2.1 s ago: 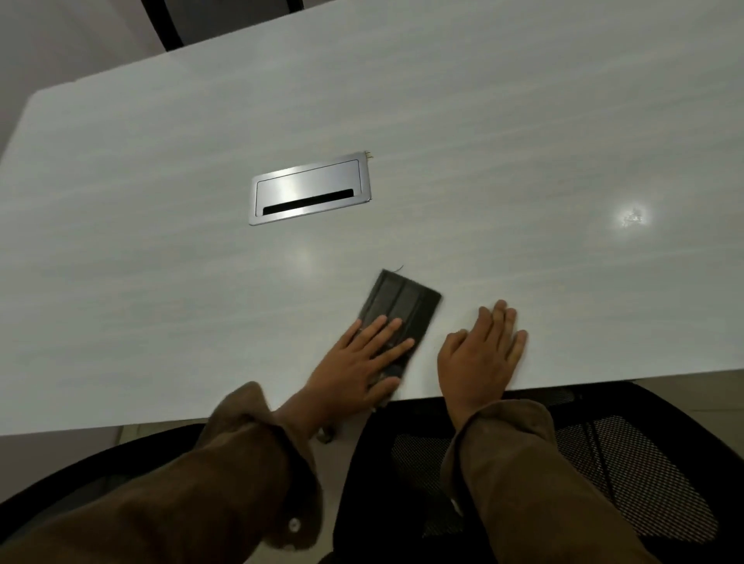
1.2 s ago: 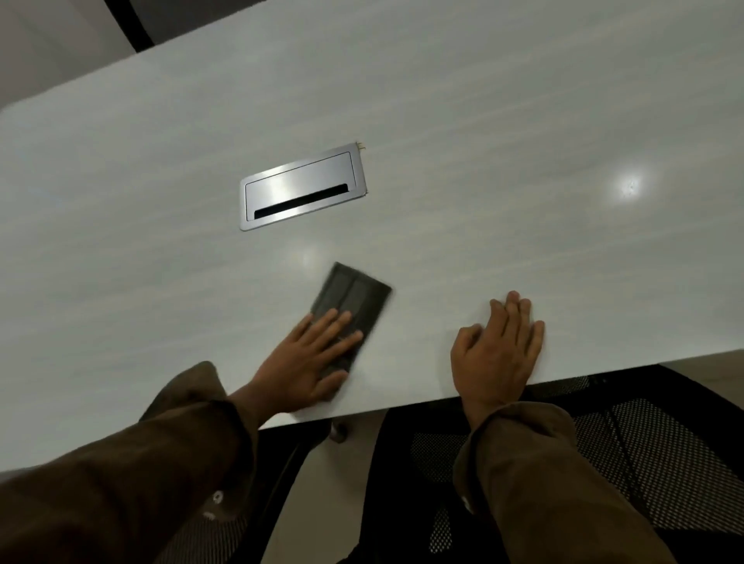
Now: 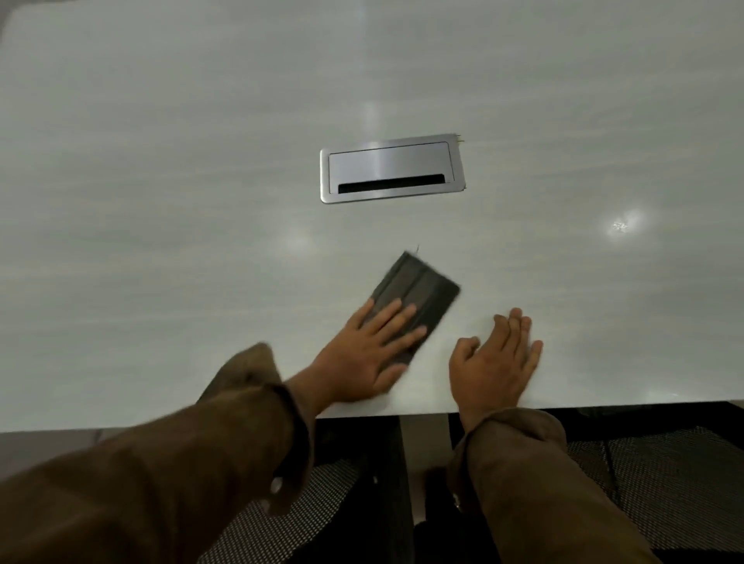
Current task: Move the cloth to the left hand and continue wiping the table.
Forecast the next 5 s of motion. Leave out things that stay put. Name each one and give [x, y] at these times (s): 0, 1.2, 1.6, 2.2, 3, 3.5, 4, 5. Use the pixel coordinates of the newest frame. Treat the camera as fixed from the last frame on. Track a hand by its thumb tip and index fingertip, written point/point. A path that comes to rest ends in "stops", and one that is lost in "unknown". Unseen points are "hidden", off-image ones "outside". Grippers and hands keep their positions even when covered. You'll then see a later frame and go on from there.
dark gray folded cloth: [403, 312] [315, 336] [304, 216] [257, 358] [235, 228] [307, 313] [237, 295] [225, 188]
left hand: [401, 363]/[416, 325] [324, 385]/[329, 343] [334, 238]/[321, 211] [267, 406]/[277, 360] [268, 244]/[255, 216] [317, 361]/[326, 321] [259, 330]/[265, 292] [246, 215]/[246, 187]
right hand: [480, 344]/[502, 320] [421, 345]/[437, 321] [421, 345]/[439, 321] [407, 341]/[437, 320] [351, 344]/[385, 324] [349, 345]/[383, 323] [304, 357]/[340, 339] [303, 360]/[335, 346]

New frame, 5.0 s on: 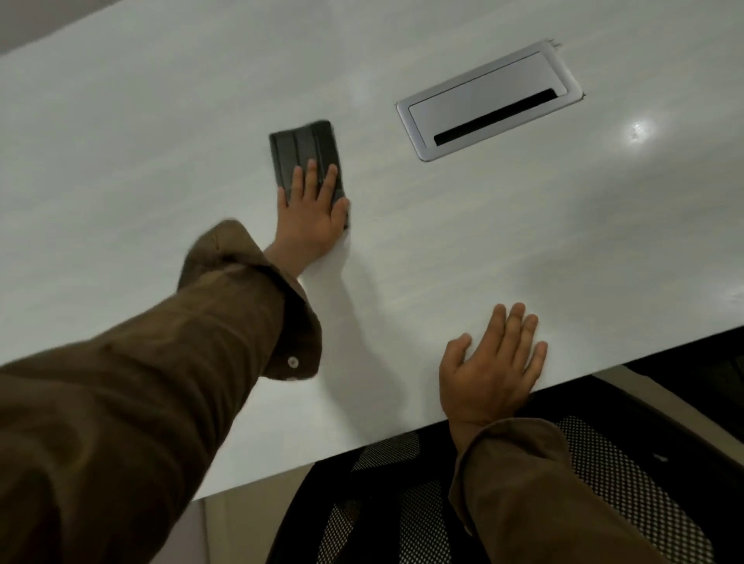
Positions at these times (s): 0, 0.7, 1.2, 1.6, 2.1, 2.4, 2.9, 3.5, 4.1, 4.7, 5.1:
dark gray folded cloth: [309, 177] [236, 334] [220, 285] [260, 254] [269, 261] [199, 410] [160, 307] [191, 296] [175, 423] [170, 459] [85, 414]
left hand: [341, 201]/[328, 170] [269, 366]/[264, 322] [242, 321]/[244, 283] [277, 293]/[280, 255] [294, 298]/[295, 258] [210, 466]/[219, 417] [153, 357]/[171, 323] [213, 340]/[213, 299] [208, 459]/[199, 412] [193, 506]/[194, 455] [113, 433]/[117, 393]
right hand: [475, 337]/[510, 312] [384, 359]/[420, 330] [382, 358]/[419, 332] [385, 357]/[419, 332] [384, 359]/[416, 333] [299, 378]/[332, 352] [279, 376]/[315, 360] [280, 376]/[315, 360] [270, 384]/[311, 361] [249, 407]/[273, 372] [197, 407]/[231, 377]

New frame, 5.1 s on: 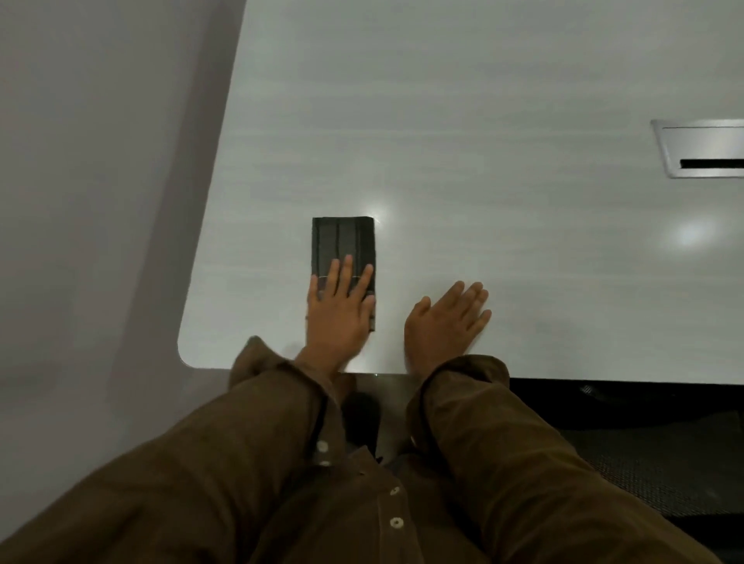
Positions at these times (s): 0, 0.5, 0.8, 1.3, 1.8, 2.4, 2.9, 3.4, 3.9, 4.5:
dark gray folded cloth: [343, 272] [318, 200] [346, 146] [316, 272] [299, 324] [245, 337] [230, 334] [226, 276] [237, 189] [245, 94]
left hand: [371, 296]/[365, 266] [319, 234]/[329, 209] [368, 175]/[365, 148] [320, 307]/[332, 275] [320, 360]/[321, 318] [267, 365]/[267, 326] [246, 363]/[250, 327] [233, 309]/[243, 278] [241, 222]/[253, 200] [260, 124]/[259, 102]
right hand: [427, 303]/[462, 289] [437, 303]/[468, 289] [436, 302]/[467, 287] [433, 304]/[464, 289] [411, 326]/[437, 300] [353, 342]/[364, 306] [350, 352]/[365, 323] [367, 274]/[387, 259] [403, 246]/[435, 232] [416, 242]/[447, 226]

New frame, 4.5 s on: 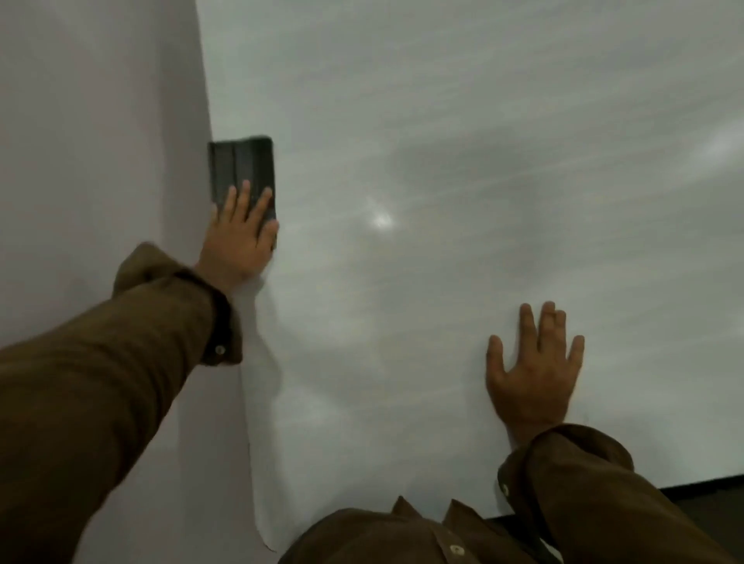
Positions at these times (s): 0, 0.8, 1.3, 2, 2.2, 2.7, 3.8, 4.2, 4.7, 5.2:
dark gray folded cloth: [243, 193] [347, 485] [326, 488] [528, 149] [376, 172] [411, 244] [531, 350] [419, 469] [528, 460] [483, 393]
left hand: [270, 223]/[261, 194] [399, 496]/[338, 463] [372, 483]/[303, 471] [546, 191]/[525, 146] [405, 195]/[374, 165] [447, 258]/[406, 227] [579, 363]/[517, 327] [465, 479]/[392, 445] [564, 501]/[521, 440] [534, 396]/[464, 369]
right hand: [502, 338]/[535, 310] [502, 347]/[532, 315] [550, 286]/[573, 252] [544, 281]/[570, 247] [544, 282]/[570, 248] [555, 296]/[571, 260] [605, 343]/[597, 314] [600, 342]/[594, 316] [621, 359]/[609, 326] [631, 365]/[618, 329]

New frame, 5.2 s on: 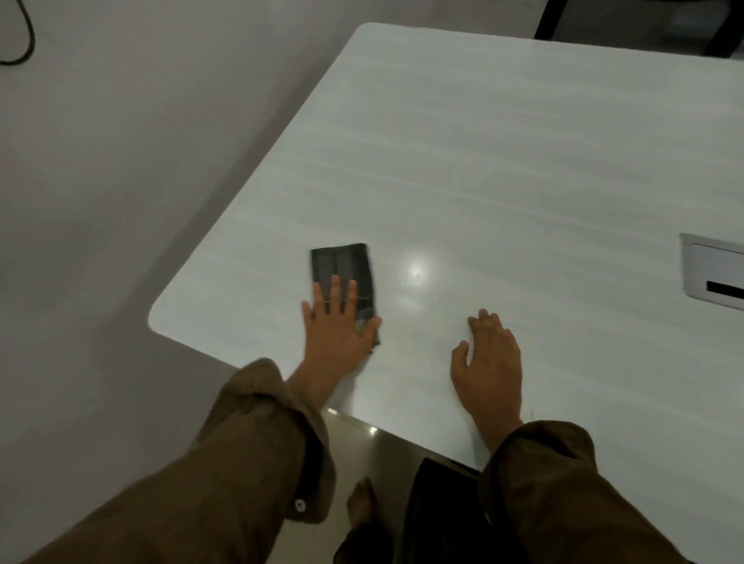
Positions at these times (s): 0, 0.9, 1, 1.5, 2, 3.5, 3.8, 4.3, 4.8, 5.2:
dark gray folded cloth: [345, 298] [557, 296] [510, 293] [544, 194] [526, 205] [720, 454] [646, 372] outside outside outside
left hand: [375, 315]/[346, 282] [572, 333]/[556, 292] [519, 329]/[508, 289] [566, 216]/[544, 189] [544, 229]/[525, 199] outside/[720, 443] [677, 418]/[641, 364] outside outside outside/[710, 411]
right hand: [465, 346]/[475, 322] [711, 375]/[717, 348] [713, 375]/[719, 348] [708, 374]/[715, 346] [713, 374]/[717, 346] outside outside outside outside outside

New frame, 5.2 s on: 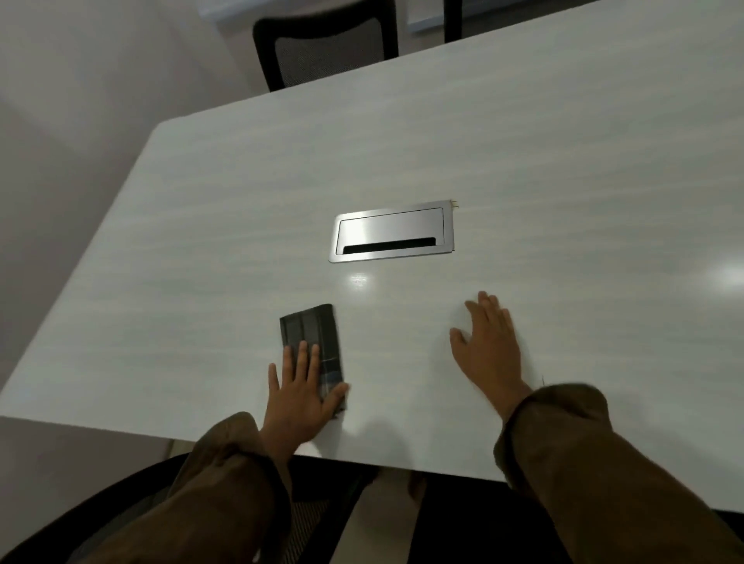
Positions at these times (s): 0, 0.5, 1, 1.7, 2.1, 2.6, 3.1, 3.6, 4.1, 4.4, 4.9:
dark gray folded cloth: [314, 361] [326, 246] [335, 220] [333, 249] [331, 233] [448, 229] [464, 240] [469, 239] [472, 242] [430, 366] [460, 333]
left hand: [341, 382]/[310, 345] [349, 259]/[325, 237] [361, 231]/[337, 211] [356, 260]/[332, 238] [351, 241]/[331, 222] [472, 242]/[454, 221] [487, 256]/[464, 232] [496, 258]/[469, 231] [502, 259]/[468, 233] [455, 399]/[429, 355] [503, 350]/[458, 322]
right hand: [459, 333]/[471, 307] [424, 288]/[451, 266] [427, 286]/[452, 263] [427, 286]/[454, 264] [426, 286]/[451, 264] [496, 278]/[504, 263] [521, 276]/[528, 253] [523, 274]/[529, 255] [527, 273]/[534, 255] [581, 295]/[571, 278] [654, 314]/[647, 288]

